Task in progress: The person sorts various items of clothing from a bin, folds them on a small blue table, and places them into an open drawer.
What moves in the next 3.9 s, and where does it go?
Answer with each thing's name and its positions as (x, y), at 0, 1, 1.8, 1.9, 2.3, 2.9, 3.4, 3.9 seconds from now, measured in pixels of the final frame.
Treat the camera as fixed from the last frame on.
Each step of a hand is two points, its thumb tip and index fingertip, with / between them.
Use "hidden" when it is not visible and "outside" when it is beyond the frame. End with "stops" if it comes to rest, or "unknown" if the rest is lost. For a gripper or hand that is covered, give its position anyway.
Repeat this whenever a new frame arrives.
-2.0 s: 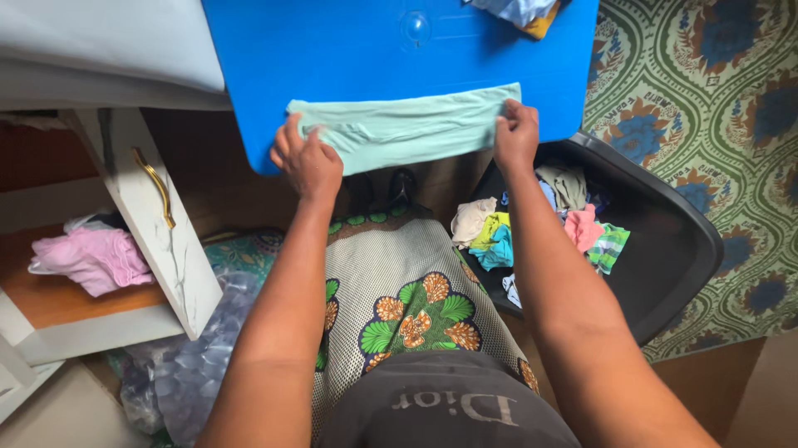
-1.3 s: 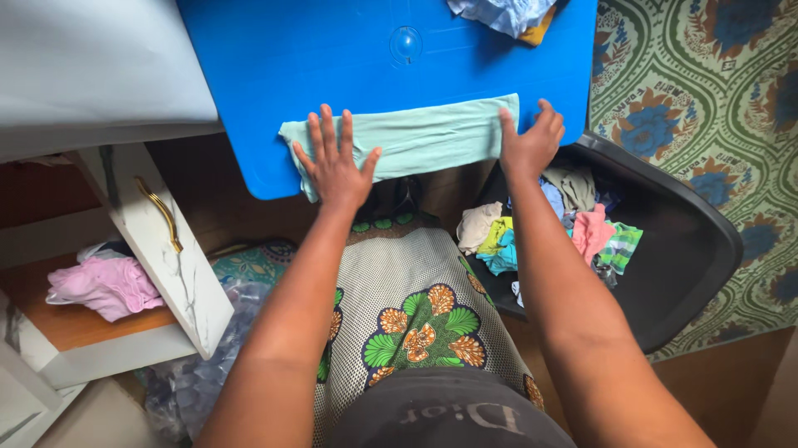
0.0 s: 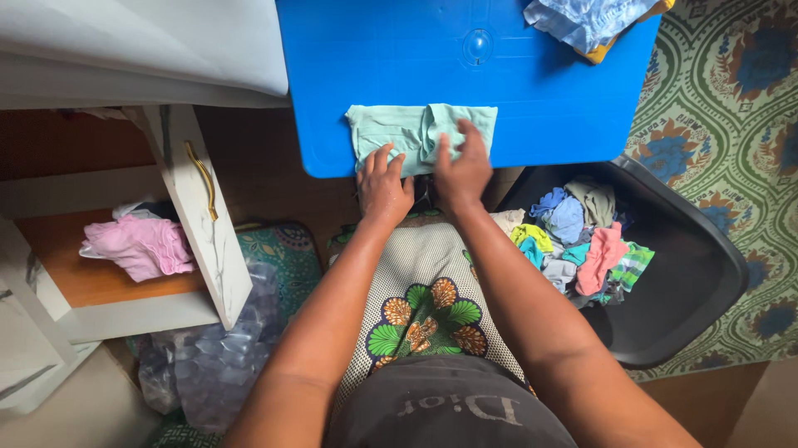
mint green garment: (420, 137) (411, 133) (424, 142) (422, 139) (423, 143) (387, 147) stops
left hand: (410, 180)/(402, 156) (429, 161)/(419, 168) (424, 121)/(422, 114) (433, 131)/(427, 112) (452, 175)/(432, 132) (389, 179)/(394, 174) (377, 170)/(371, 176) (400, 193)/(385, 187)
right hand: (438, 140)/(461, 123) (465, 171)/(464, 161) (448, 154)/(465, 128) (452, 149)/(470, 126) (471, 143)/(489, 138) (393, 154)/(415, 148) (424, 142)/(429, 132) (415, 161)/(420, 150)

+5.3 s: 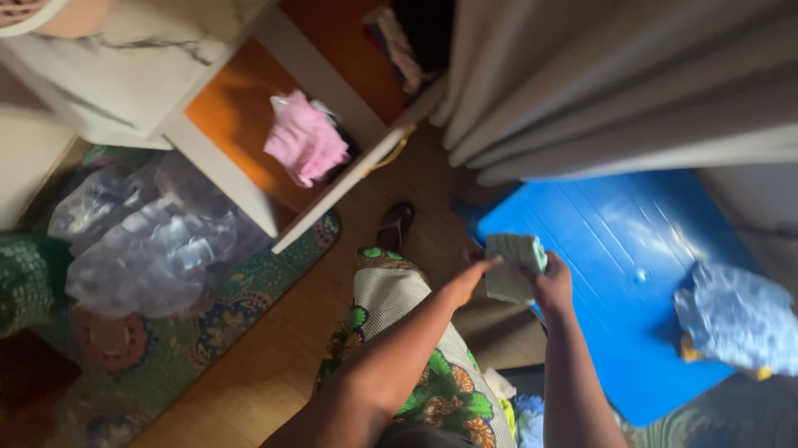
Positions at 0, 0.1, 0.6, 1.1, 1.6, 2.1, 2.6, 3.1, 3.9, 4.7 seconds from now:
mint green garment: (514, 266) (490, 237) outside outside outside outside stops
light blue checked shirt: (738, 319) (738, 319) (738, 319) (738, 319) (738, 319) (738, 319) (738, 319) (734, 348) (685, 340) (770, 444)
left hand: (496, 254)/(483, 249) (484, 242)/(489, 237) (332, 58)/(342, 54) outside outside outside (462, 273)/(467, 259) (565, 335)/(573, 308) (765, 249)/(768, 288) outside
right hand: (519, 267)/(530, 261) (500, 241)/(507, 227) (358, 26)/(365, 14) outside outside (422, 61)/(431, 52) (583, 259)/(587, 260) (692, 351)/(686, 353) outside/(759, 409) outside

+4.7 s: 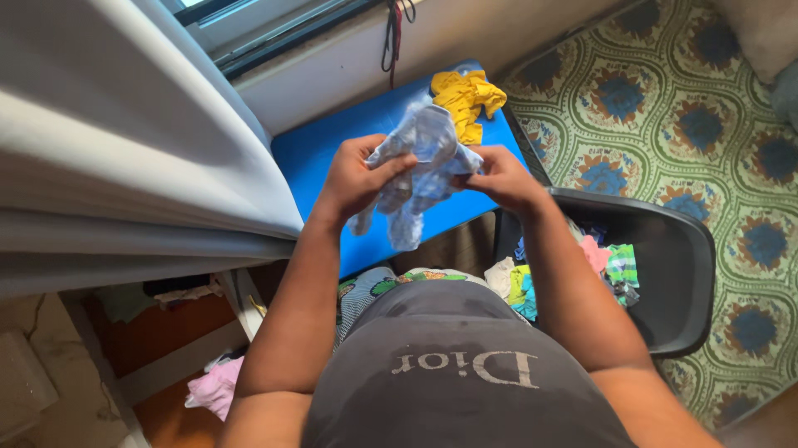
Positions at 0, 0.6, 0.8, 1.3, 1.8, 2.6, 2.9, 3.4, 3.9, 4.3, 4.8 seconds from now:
light blue checked shirt: (416, 168) (443, 226) (445, 195) (415, 137) (426, 198) (408, 194) (411, 184) (373, 177) (210, 228) (101, 288) (114, 303)
left hand: (409, 163)/(405, 165) (413, 254)/(400, 234) (422, 172)/(403, 175) (437, 160)/(419, 136) (427, 210)/(396, 159) (424, 200)/(424, 195) (345, 140)/(362, 128) (349, 211)/(359, 218) (115, 246)/(129, 220) outside (59, 356)/(69, 331)
right hand: (451, 184)/(440, 162) (484, 215)/(491, 200) (470, 153)/(489, 158) (434, 216)/(422, 174) (456, 208)/(426, 175) (418, 234)/(414, 214) (435, 202)/(416, 187) (394, 150)/(377, 144) (208, 272)/(191, 163) (76, 317)/(60, 296) outside

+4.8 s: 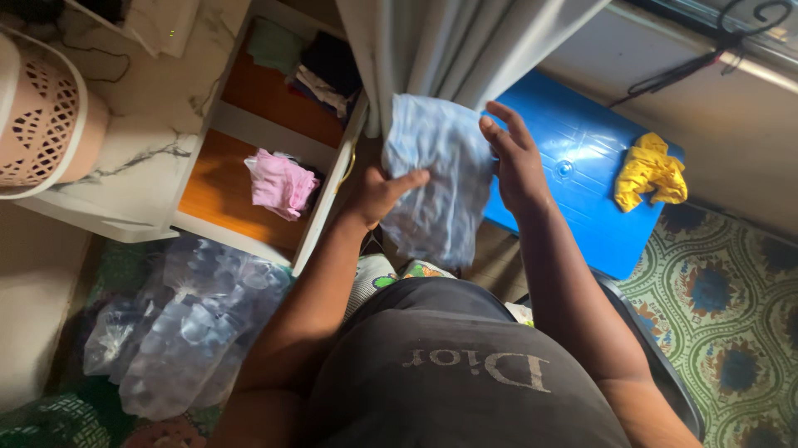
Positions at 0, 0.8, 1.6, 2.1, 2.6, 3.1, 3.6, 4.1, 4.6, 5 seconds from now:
light blue checked shirt: (436, 178) (360, 133) (347, 134) (326, 179) (371, 182) (315, 226) (131, 187) (141, 98) (244, 107) (245, 98)
left hand: (426, 183)/(428, 172) (348, 142)/(352, 129) (349, 170)/(340, 147) (344, 203)/(339, 180) (423, 214)/(406, 193) (407, 223)/(409, 219) (343, 246)/(338, 236) (312, 210)/(315, 209) (303, 163)/(298, 168) (328, 161)/(314, 151)
right hand: (487, 123)/(485, 109) (454, 177)/(463, 161) (446, 155)/(444, 156) (435, 174)/(436, 161) (426, 167)/(400, 187) (408, 212)/(399, 215) (331, 230)/(321, 189) (318, 195)/(326, 184) (346, 202)/(346, 199) (347, 205)/(347, 202)

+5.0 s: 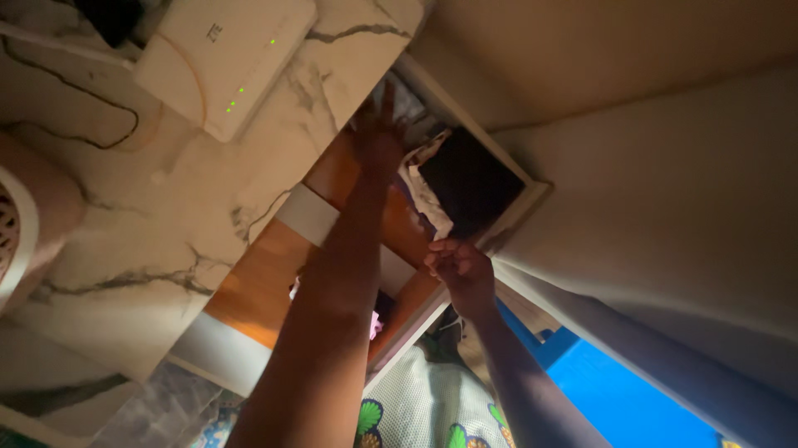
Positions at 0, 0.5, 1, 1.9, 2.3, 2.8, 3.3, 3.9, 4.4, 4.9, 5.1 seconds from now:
left hand: (401, 115)/(383, 85) (400, 236)/(370, 216) outside outside outside unknown
right hand: (436, 260)/(434, 247) (490, 315)/(484, 305) (697, 444)/(692, 436) (747, 443)/(755, 436) outside unknown

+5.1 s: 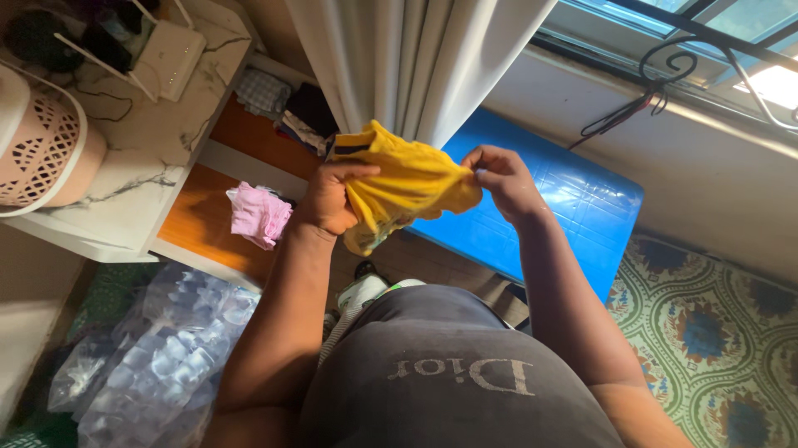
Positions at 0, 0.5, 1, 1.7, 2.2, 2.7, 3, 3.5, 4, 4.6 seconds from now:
yellow printed T-shirt: (401, 182) (404, 183) (426, 186) (399, 191) (413, 174) (430, 157) (410, 179) (410, 208) (408, 193) (402, 204)
left hand: (373, 166)/(389, 148) (390, 172)/(403, 144) (401, 211)/(423, 190) (395, 150)/(391, 147) (397, 168)/(388, 166) (408, 163)/(402, 140) (388, 164)/(384, 114) (382, 184)/(398, 177) (384, 196)/(386, 186) (370, 215)/(357, 196)
right hand: (471, 178)/(462, 169) (423, 188)/(417, 172) (443, 173)/(431, 148) (423, 184)/(419, 149) (442, 171)/(440, 136) (462, 131)/(471, 94) (437, 167)/(421, 165) (447, 177)/(422, 169) (447, 177)/(446, 137) (436, 194)/(433, 182)

